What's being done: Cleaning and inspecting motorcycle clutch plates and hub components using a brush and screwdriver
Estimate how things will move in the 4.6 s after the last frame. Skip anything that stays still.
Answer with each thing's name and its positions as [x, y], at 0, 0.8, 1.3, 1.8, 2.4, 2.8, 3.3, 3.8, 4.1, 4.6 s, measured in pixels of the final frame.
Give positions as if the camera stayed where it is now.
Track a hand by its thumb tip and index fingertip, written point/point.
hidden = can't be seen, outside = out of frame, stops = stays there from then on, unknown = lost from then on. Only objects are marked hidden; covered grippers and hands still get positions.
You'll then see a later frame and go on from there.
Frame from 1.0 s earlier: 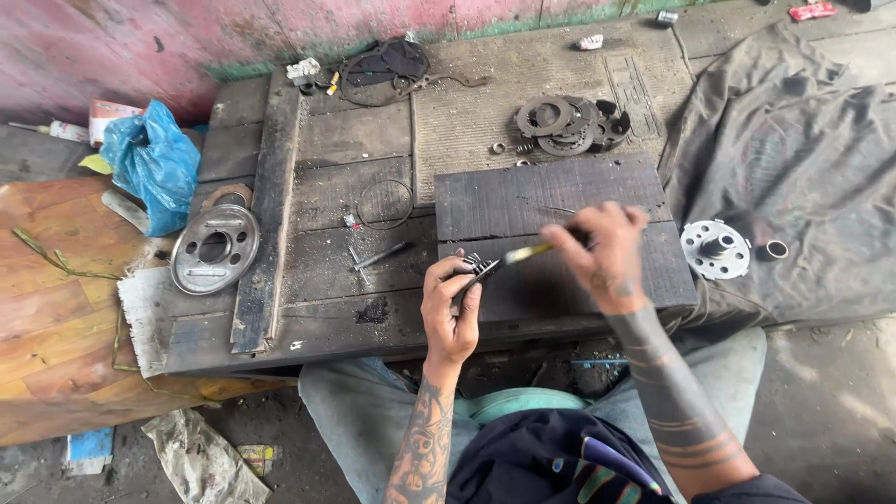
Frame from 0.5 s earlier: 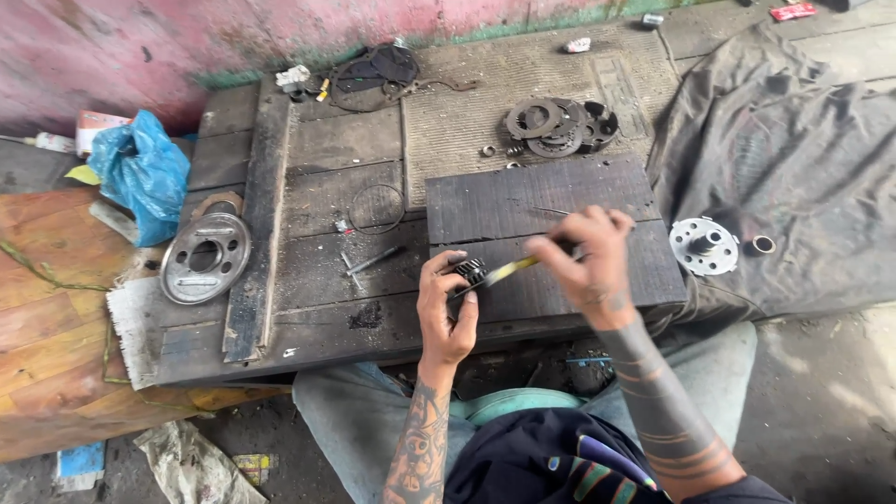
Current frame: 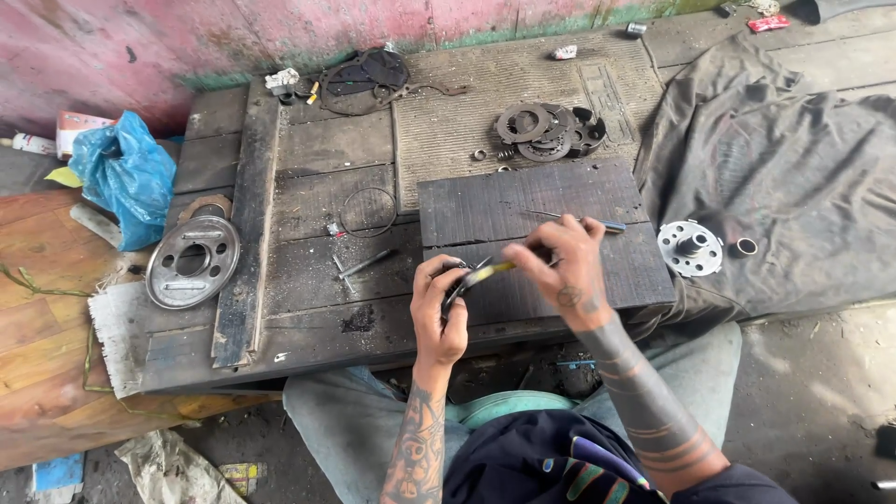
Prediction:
yellow-handled brush: [524, 258] [566, 243] [536, 260] [566, 259] [519, 306] [548, 282] [548, 277] [547, 261] [538, 267] [569, 247]
left hand: [458, 295]/[471, 274] [477, 291]/[482, 279] [463, 295]/[468, 284] [462, 300]/[468, 298] [484, 292]/[480, 275] [478, 286]/[481, 276] [462, 286]/[466, 285] [474, 288]/[478, 282] [464, 291]/[467, 289] [472, 282]/[472, 275]
right hand: [499, 248]/[524, 254] [540, 231]/[562, 238] [512, 247]/[533, 258] [551, 236]/[556, 265] [531, 325]/[508, 285] [551, 295]/[531, 262] [549, 289]/[530, 259] [529, 258]/[521, 258] [516, 270]/[522, 276] [539, 248]/[544, 252]

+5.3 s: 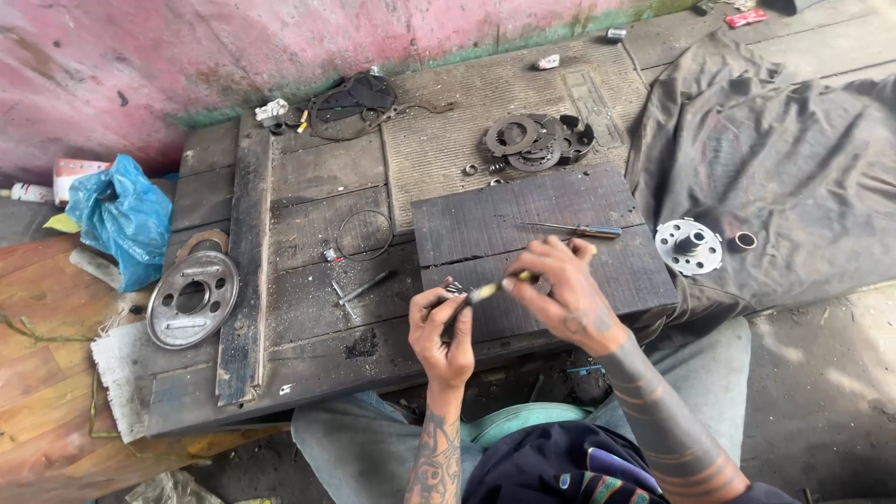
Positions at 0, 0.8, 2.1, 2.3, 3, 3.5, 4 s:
round metal clutch hub: [456, 301] [450, 306] [453, 299] [459, 294] [464, 275] [466, 271] [471, 268]
yellow-handled brush: [531, 273] [527, 281] [523, 250] [524, 267] [527, 251] [532, 245] [541, 243]
left hand: [470, 304]/[469, 296] [458, 314]/[464, 303] [440, 281]/[449, 267] [447, 275]/[454, 262] [455, 251]/[478, 240] [469, 238]/[486, 238] [475, 235]/[488, 239]
right hand: [507, 284]/[509, 289] [510, 284]/[510, 290] [496, 266]/[503, 258] [496, 290]/[506, 280] [501, 277]/[506, 270] [509, 274]/[509, 266] [516, 268]/[520, 263]

